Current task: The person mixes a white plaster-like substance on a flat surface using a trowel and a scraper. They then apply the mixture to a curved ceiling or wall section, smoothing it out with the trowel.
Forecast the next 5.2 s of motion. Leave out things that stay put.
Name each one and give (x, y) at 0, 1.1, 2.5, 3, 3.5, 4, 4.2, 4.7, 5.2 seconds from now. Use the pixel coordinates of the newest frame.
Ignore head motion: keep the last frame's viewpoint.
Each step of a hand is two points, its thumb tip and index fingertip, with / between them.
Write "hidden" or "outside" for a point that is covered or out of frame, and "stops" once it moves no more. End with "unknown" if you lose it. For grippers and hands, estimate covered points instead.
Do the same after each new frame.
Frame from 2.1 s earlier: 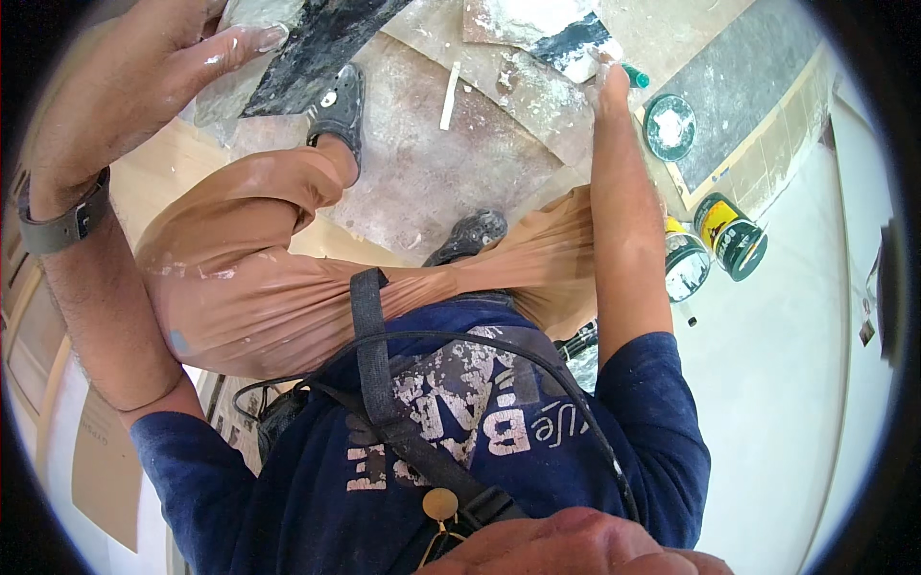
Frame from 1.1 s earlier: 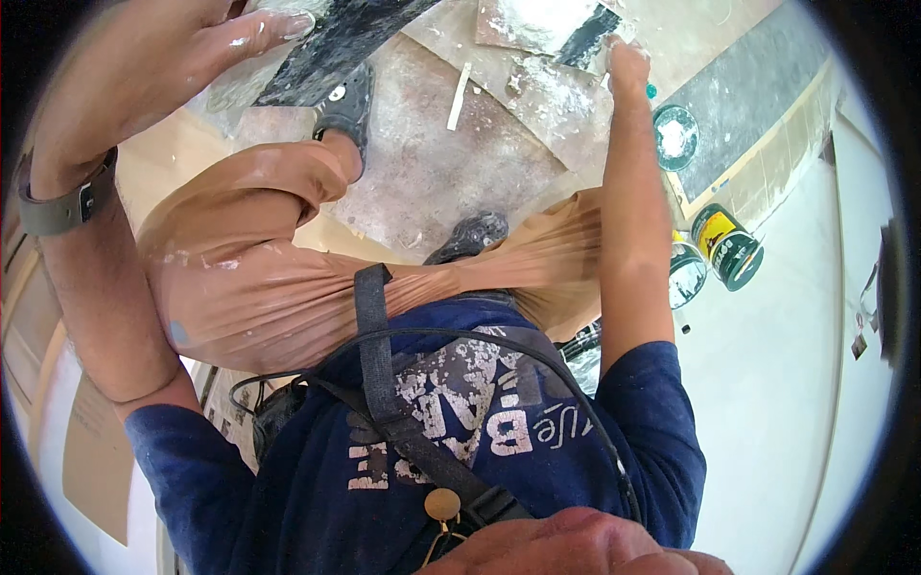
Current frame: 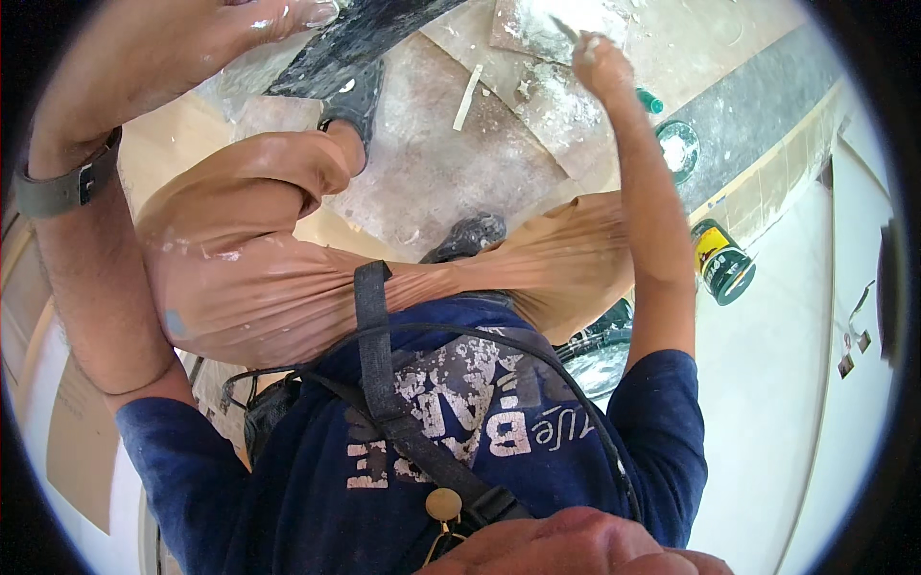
wide scraper with white grip: (343, 40) (339, 36) (368, 4) (465, 50) (516, 25) (516, 28) (530, 24) (518, 30) (518, 27)
putty trowel with dark blade: (568, 32) (584, 37) (586, 30) (589, 22) (610, 68) (561, 61) (582, 45) (576, 48) (575, 44)
white plaster mixture: (551, 24) (553, 21) (560, 19) (556, 15) (575, 26) (556, 20) (567, 20) (577, 17) (581, 15)
left hand: (267, 27)/(270, 4) (280, 19)/(277, 0) outside (440, 43)/(445, 22) (510, 17)/(497, 11) (509, 16)/(502, 11) (526, 14)/(519, 9) (511, 22)/(497, 17) (512, 20)/(499, 14)
right hand: (581, 36)/(586, 38) (595, 44)/(598, 41) (598, 47)/(600, 43) (602, 39)/(601, 28) (629, 68)/(631, 61) (577, 69)/(581, 63) (590, 44)/(603, 39) (589, 60)/(587, 46) (585, 58)/(588, 49)

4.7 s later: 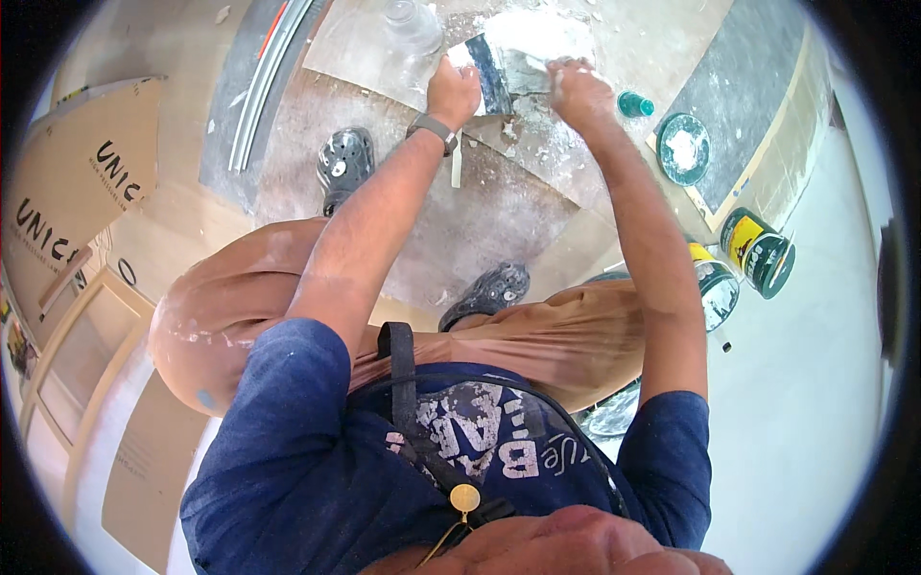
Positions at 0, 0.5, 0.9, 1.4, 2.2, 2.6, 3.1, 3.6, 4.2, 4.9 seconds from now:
wide scraper with white grip: (482, 72) (481, 68) (482, 63) (484, 64) (479, 64) (481, 67) (477, 63) (480, 62) (514, 59) (483, 73)
putty trowel with dark blade: (543, 72) (541, 68) (538, 100) (540, 37) (543, 73) (530, 33) (549, 54) (556, 52) (571, 60) (586, 78)
left hand: (471, 66)/(458, 64) (472, 64)/(460, 61) (477, 58)/(465, 53) (474, 61)/(462, 61) (476, 62)/(460, 63) (470, 63)/(459, 64) (470, 60)/(457, 60) (469, 60)/(456, 58) (490, 53)/(498, 54) (458, 67)/(466, 67)
right hand: (559, 81)/(554, 66) (554, 80)/(556, 68) (565, 98)/(561, 95) (561, 56)/(561, 46) (561, 79)/(556, 72) (550, 38)/(540, 33) (567, 62)/(556, 54) (573, 66)/(565, 60) (595, 87)/(593, 72) (594, 97)/(582, 81)

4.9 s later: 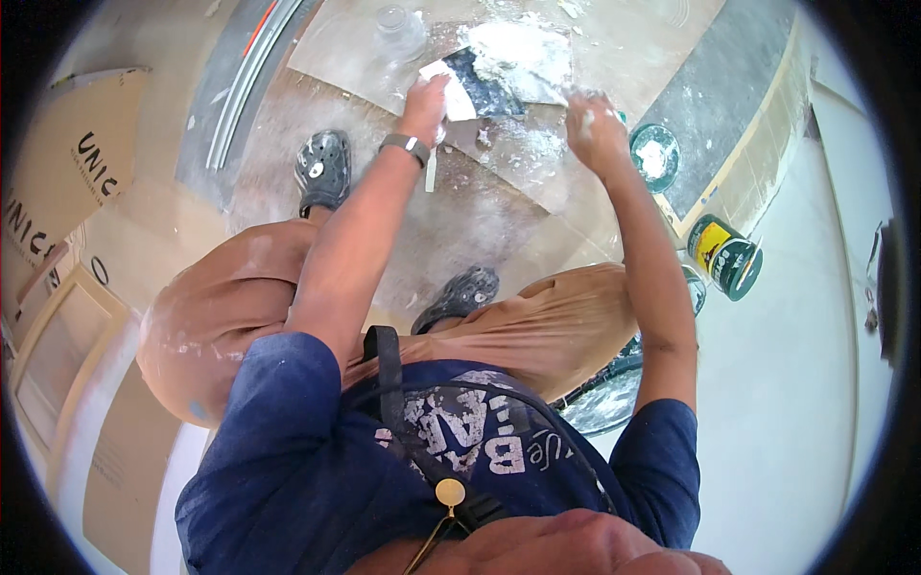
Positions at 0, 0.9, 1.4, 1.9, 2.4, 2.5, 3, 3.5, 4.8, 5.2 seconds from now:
wide scraper with white grip: (468, 85) (438, 111) (457, 74) (458, 67) (459, 56) (458, 52) (456, 58) (460, 62) (452, 82) (456, 82)
putty trowel with dark blade: (564, 93) (529, 87) (538, 101) (497, 53) (494, 51) (490, 61) (497, 44) (525, 50) (520, 42) (532, 86)
white plaster mixture: (518, 55) (513, 48) (513, 49) (508, 38) (509, 34) (518, 41) (507, 36) (500, 48) (494, 51) (509, 48)
left hand: (445, 78)/(452, 78) (421, 104)/(418, 103) (445, 67)/(436, 66) (452, 60)/(439, 60) (457, 61)/(443, 59) (457, 61)/(443, 59) (456, 61)/(440, 60) (453, 59)/(438, 57) (442, 76)/(428, 76) (446, 75)/(433, 75)
right hand: (571, 112)/(560, 96) (541, 82)/(540, 75) (559, 103)/(559, 102) (515, 73)/(518, 64) (515, 68)/(509, 61) (501, 83)/(492, 74) (515, 54)/(520, 52) (541, 76)/(536, 61) (544, 54)/(537, 42) (548, 98)/(541, 87)

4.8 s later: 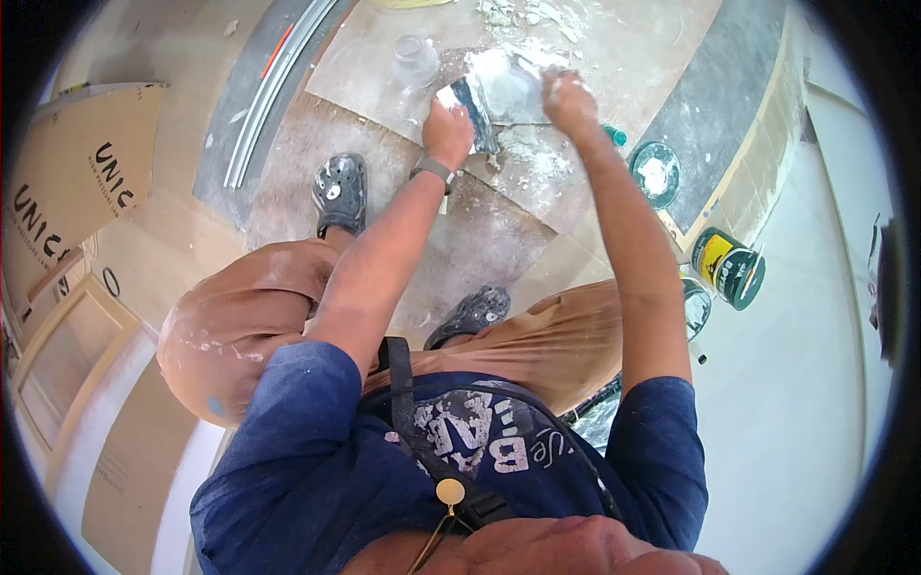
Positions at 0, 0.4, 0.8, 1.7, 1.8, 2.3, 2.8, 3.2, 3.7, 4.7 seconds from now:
wide scraper with white grip: (469, 112) (473, 112) (466, 104) (497, 105) (501, 93) (495, 98) (474, 109) (471, 112) (468, 103) (472, 96)
putty trowel with dark blade: (530, 73) (542, 115) (511, 74) (570, 101) (562, 104) (576, 107) (531, 90) (529, 110) (532, 112) (509, 111)
white plaster mixture: (507, 82) (520, 79) (510, 77) (525, 72) (540, 71) (533, 78) stops
left hand: (460, 106)/(447, 105) (464, 105)/(452, 105) (460, 99)/(447, 98) (477, 97)/(482, 97) (482, 88)/(493, 90) (474, 90)/(482, 88) (464, 100)/(460, 98) (460, 102)/(455, 102) (458, 94)/(452, 94) (470, 89)/(458, 90)
right hand: (552, 84)/(546, 73) (557, 126)/(550, 115) (527, 87)/(526, 81) (587, 122)/(585, 113) (580, 135)/(579, 125) (591, 135)/(588, 119) (552, 107)/(546, 95) (540, 133)/(528, 117) (535, 131)/(516, 117) (515, 108)/(511, 102)

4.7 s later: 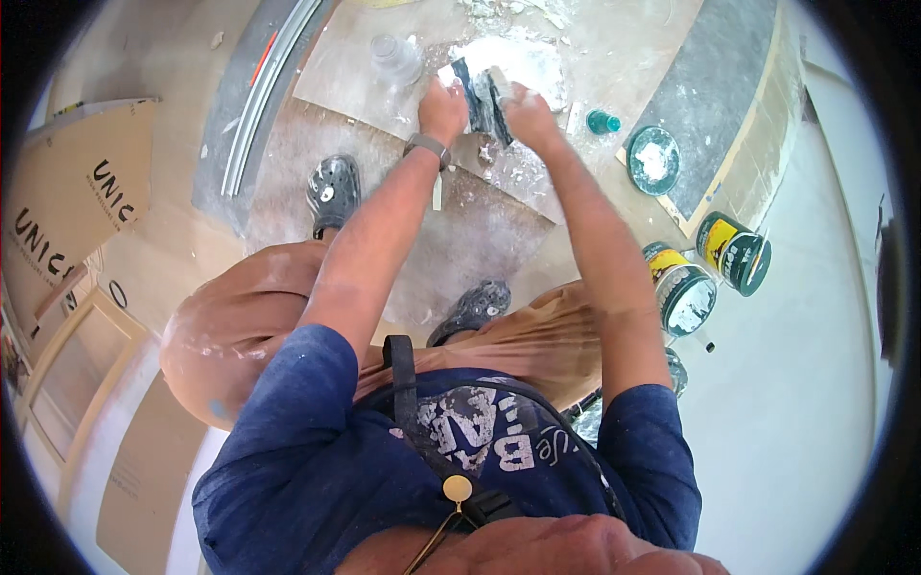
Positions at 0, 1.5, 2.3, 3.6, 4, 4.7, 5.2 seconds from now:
wide scraper with white grip: (460, 91) (514, 42) (488, 63) (441, 12) (664, 9) hidden hidden
putty trowel with dark blade: (498, 103) (602, 109) (568, 102) (512, 89) (512, 89) hidden hidden
thin white stick: (437, 193) (437, 193) (437, 193) hidden (456, 161) (492, 558) hidden
white plaster mixture: (515, 65) (590, 70) (539, 68) outside (683, 9) hidden hidden
left hand: (458, 84)/(447, 85) (481, 45)/(484, 31) (470, 54)/(493, 54) outside outside unknown
right hand: (504, 99)/(501, 94) (629, 120)/(631, 111) (592, 138)/(582, 104) (434, 173)/(447, 170) (461, 192)/(460, 187) (479, 558)/(478, 553) (438, 565)/(439, 561)

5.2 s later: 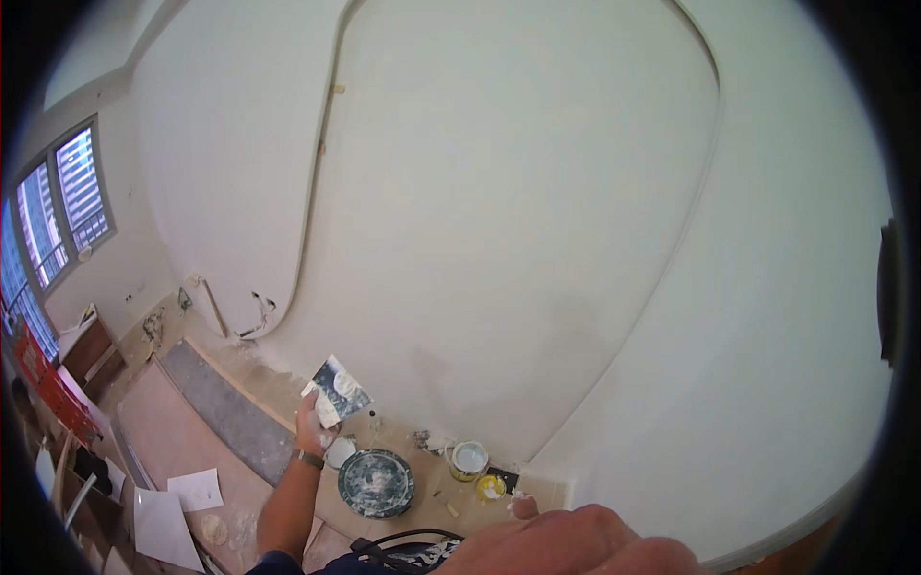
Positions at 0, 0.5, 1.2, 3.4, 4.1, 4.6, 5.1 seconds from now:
wide scraper with white grip: (337, 391) (382, 351) (372, 356) (308, 358) (333, 359) (422, 324) (459, 254)
thin white stick: hidden hidden (746, 325) (505, 501) (478, 481) (511, 411) (533, 300)
white plaster mixture: (344, 385) (389, 346) (379, 352) (315, 356) (339, 361) (433, 327) (472, 257)
left hand: (317, 391)/(326, 384) (363, 348)/(372, 347) (355, 346)/(364, 347) (295, 350)/(304, 350) (321, 347)/(332, 350) (410, 306)/(422, 314) (444, 239)/(459, 251)
right hand: (507, 505)/(512, 504) (550, 507)/(556, 503) (743, 340)/(749, 325) (515, 517)/(512, 514) (482, 502)/(482, 499) (507, 440)/(510, 438) (532, 345)/(531, 348)

